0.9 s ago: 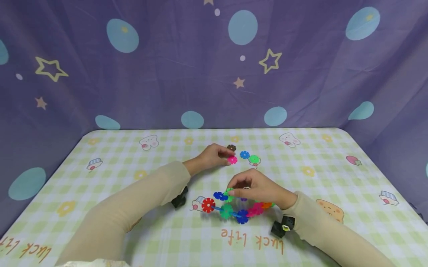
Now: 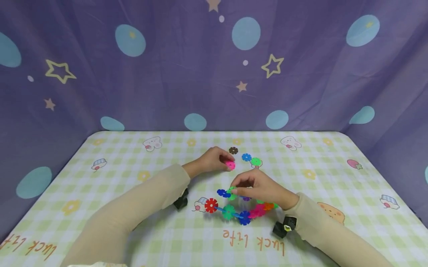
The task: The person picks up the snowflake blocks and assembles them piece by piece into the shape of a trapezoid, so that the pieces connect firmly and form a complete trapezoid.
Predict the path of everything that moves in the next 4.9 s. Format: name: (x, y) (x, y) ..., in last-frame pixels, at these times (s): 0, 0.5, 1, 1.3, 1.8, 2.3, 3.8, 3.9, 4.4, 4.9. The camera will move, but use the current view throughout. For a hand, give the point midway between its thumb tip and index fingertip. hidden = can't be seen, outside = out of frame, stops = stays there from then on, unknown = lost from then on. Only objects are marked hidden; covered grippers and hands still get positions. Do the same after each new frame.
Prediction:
multicolored snowflake block chain: (244, 211) (247, 207) (248, 203) stops
pink snowflake block: (230, 165) (223, 160) (214, 161) (218, 170) (219, 172) (223, 173) stops
left hand: (226, 165) (219, 163) (210, 161) (213, 169) (215, 170) (218, 171) (221, 145) (223, 146) (227, 148) (227, 154)
right hand: (225, 192) (228, 187) (227, 181) (224, 179) (223, 180) (224, 180) (222, 178) stops

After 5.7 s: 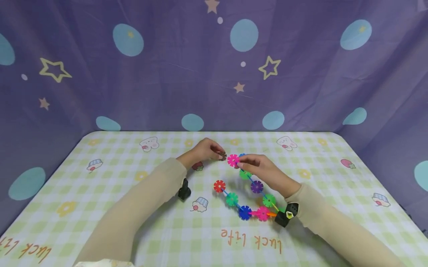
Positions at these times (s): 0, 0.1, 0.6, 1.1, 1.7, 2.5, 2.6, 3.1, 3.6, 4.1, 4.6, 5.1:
multicolored snowflake block chain: (252, 194) (253, 194) (254, 193) (253, 192) (248, 195) (242, 197) (241, 197) (245, 198) (244, 199) (235, 201) (233, 201) (235, 205)
pink snowflake block: (233, 160) (235, 159) (240, 157) (243, 154) (241, 154) (243, 156) (243, 156) (246, 157) (250, 160) (249, 166) (250, 166) (256, 172)
brown snowflake block: (223, 156) (223, 156) (226, 160) (226, 159) (231, 165) (235, 163) (236, 162) (241, 161) (245, 163) (244, 167) (244, 167) (247, 175)
left hand: (216, 155) (216, 155) (219, 159) (219, 158) (222, 164) (226, 163) (227, 163) (233, 164) (236, 166) (236, 170) (238, 169) (235, 164)
right hand: (230, 163) (232, 162) (237, 159) (238, 157) (235, 157) (237, 159) (237, 160) (240, 159) (243, 156) (243, 163) (244, 164) (250, 170)

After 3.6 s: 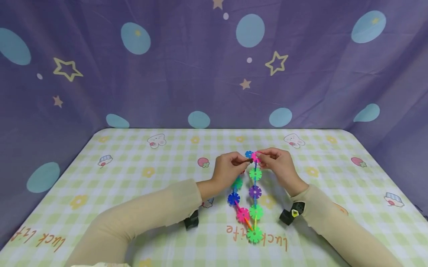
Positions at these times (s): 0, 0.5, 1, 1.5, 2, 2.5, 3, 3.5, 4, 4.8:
multicolored snowflake block chain: (249, 197) (240, 198) (239, 198) (240, 202) (241, 204) (241, 205) (240, 205) (240, 205) (239, 203) (236, 200)
pink snowflake block: (256, 157) (255, 163) (255, 164) (261, 170) (263, 174) (264, 177) (263, 177) (263, 177) (262, 173) (260, 170)
brown snowflake block: (250, 160) (249, 165) (249, 164) (253, 172) (255, 176) (255, 178) (255, 178) (254, 177) (254, 172) (252, 170)
light blue snowflake block: (249, 154) (249, 154) (249, 154) (249, 154) (249, 154) (250, 154) (249, 156) (245, 154) (242, 160) (241, 171)
left hand: (242, 163) (242, 167) (243, 166) (240, 161) (239, 150) (243, 153) (243, 156) (239, 152) (235, 156) (232, 168)
right hand: (248, 153) (248, 160) (249, 161) (256, 168) (255, 171) (255, 173) (255, 174) (254, 173) (254, 170) (252, 167)

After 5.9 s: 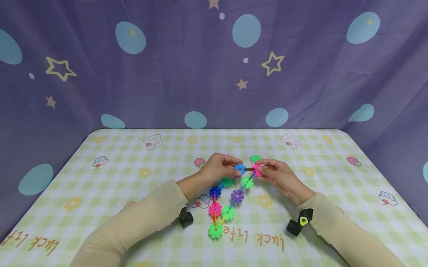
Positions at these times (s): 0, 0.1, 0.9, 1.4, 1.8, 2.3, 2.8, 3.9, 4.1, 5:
pink snowflake block: (257, 170) (258, 170) (258, 171) (259, 171) (259, 171) (258, 174) (260, 175) (264, 184) stops
light blue snowflake block: (240, 169) (240, 169) (241, 169) (241, 171) (243, 170) (242, 173) (244, 173) (248, 178) stops
left hand: (235, 169) (236, 169) (237, 169) (238, 171) (239, 172) (239, 174) (241, 174) (246, 155) (250, 154) (249, 159)
right hand: (249, 167) (249, 167) (250, 168) (251, 168) (251, 168) (249, 172) (244, 173) (245, 177) (246, 177) (245, 172)

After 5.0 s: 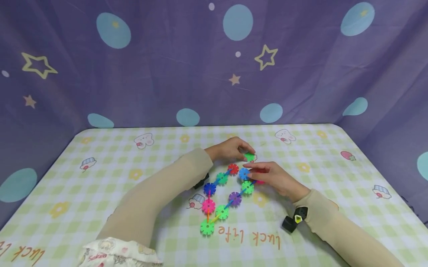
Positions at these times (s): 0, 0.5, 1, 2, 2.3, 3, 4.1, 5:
pink snowflake block: (260, 181) (258, 174) (259, 170) (257, 167) (257, 167) (257, 167) (257, 169) (261, 177)
light green snowflake block: (249, 156) (243, 155) (233, 153) (231, 166) (231, 165) (234, 165) (235, 166) (238, 171)
left hand: (244, 157) (239, 157) (229, 153) (223, 168) (224, 168) (227, 166) (228, 169) (222, 159)

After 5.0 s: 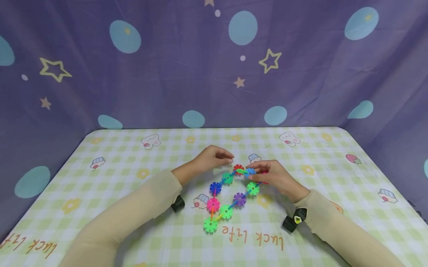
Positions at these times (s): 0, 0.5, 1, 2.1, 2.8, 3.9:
pink snowflake block: (265, 178) (266, 181) (267, 183) (267, 184) (267, 191) hidden
light blue snowflake block: (250, 173) (251, 173) (252, 175) (251, 177) (251, 184) hidden
left hand: (227, 160) (232, 167) (225, 166) (226, 167) (228, 171) unknown

